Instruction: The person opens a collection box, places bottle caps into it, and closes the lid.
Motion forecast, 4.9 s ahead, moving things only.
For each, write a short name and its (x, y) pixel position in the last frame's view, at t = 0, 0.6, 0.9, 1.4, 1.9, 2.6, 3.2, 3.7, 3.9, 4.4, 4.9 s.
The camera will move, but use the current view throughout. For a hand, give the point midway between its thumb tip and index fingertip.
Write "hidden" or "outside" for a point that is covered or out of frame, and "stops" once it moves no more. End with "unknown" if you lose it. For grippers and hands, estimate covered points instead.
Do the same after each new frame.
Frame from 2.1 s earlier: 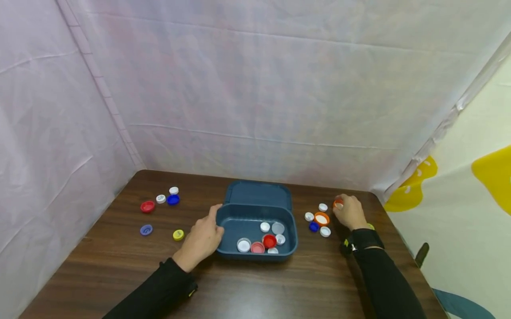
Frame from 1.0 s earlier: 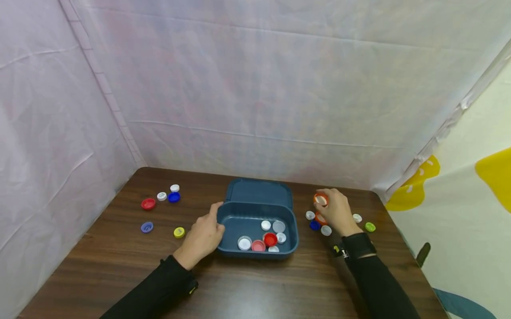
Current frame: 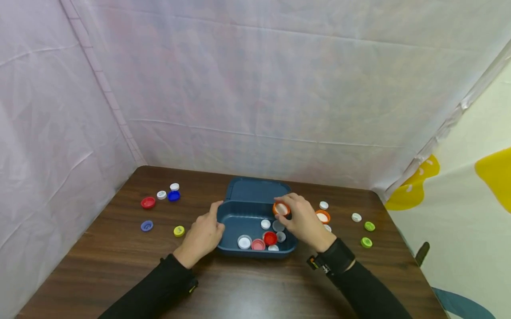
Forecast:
orange cap with white liner: (281, 209) (267, 223) (266, 225) (252, 228) stops
right hand: (273, 208) (262, 224) (259, 226) (260, 224) (266, 218) (294, 200) (312, 195) (317, 200) (317, 201) (319, 202) (316, 199)

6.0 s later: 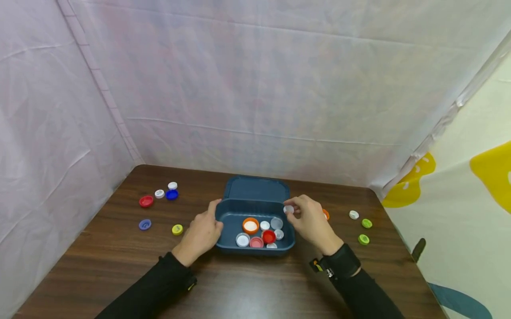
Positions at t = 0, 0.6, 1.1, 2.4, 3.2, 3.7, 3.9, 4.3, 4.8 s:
small white bottle cap: (288, 209) (278, 224) (281, 232) stops
small white bottle cap: (308, 212) (308, 212) (308, 212) (308, 212) (308, 211) (307, 209) (305, 208) (298, 206) (279, 213)
right hand: (283, 209) (271, 225) (274, 223) (303, 204) (303, 210) (302, 209) (301, 208) (294, 206) (274, 215)

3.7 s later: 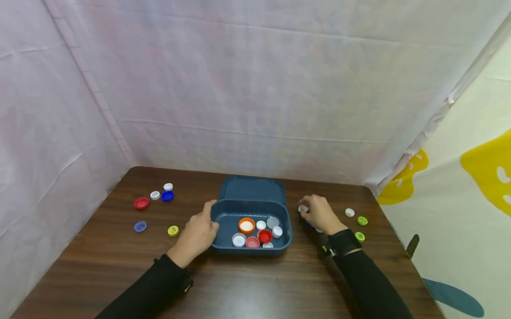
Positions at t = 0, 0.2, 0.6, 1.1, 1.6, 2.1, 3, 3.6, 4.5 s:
small white bottle cap: (303, 208) (301, 207) (294, 205) (274, 212) (260, 232) (264, 235) stops
right hand: (298, 208) (297, 207) (290, 205) (269, 214) (257, 230) (260, 228) (285, 210) (307, 205) (311, 211)

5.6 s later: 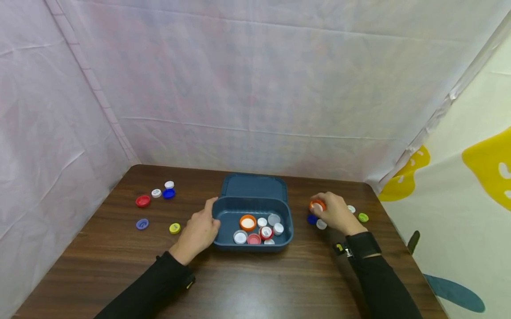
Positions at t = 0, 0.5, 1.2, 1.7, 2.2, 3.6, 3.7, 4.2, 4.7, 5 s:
orange cap with white liner: (318, 207) (300, 204) (276, 225) (276, 239) stops
small white bottle cap: (351, 208) (351, 208) (351, 208) (351, 208) (351, 208) (349, 208) (348, 208) (346, 208) (332, 204) (321, 201)
right hand: (309, 203) (291, 202) (267, 223) (268, 222) (282, 208) (341, 208) (342, 208) (339, 207) (327, 202) (315, 201)

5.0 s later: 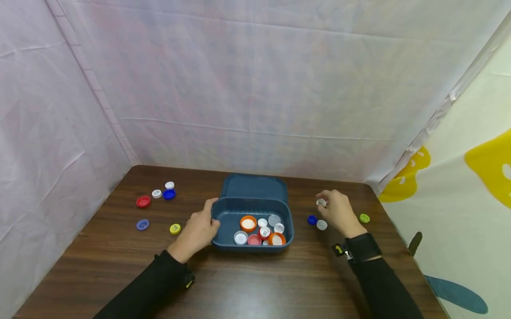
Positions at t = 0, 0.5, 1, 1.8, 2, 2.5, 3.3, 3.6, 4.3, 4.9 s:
small white bottle cap: (321, 202) (289, 206) (251, 223) (240, 237) stops
dark blue bottle cap: (312, 220) (312, 220) (312, 220) (312, 220) (312, 220) (313, 219) (313, 218) (314, 216) (309, 209) (274, 203)
right hand: (316, 202) (283, 207) (245, 226) (250, 219) (258, 213) (288, 202) (304, 216) (306, 217) (301, 207) (265, 206)

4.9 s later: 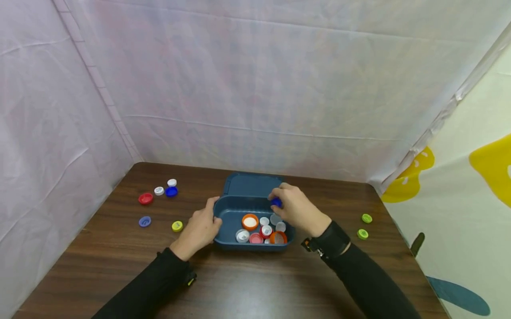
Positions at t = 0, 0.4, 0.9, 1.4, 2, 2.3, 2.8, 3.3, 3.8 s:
dark blue bottle cap: (276, 202) (252, 218) (242, 235) stops
white bottle cap: (324, 224) (324, 224) (324, 224) (324, 224) (324, 224) (324, 224) (324, 224) (323, 224) (317, 216)
right hand: (267, 205) (246, 222) (247, 223) (266, 210) (302, 205) (309, 213) (312, 223) (315, 224) (310, 215)

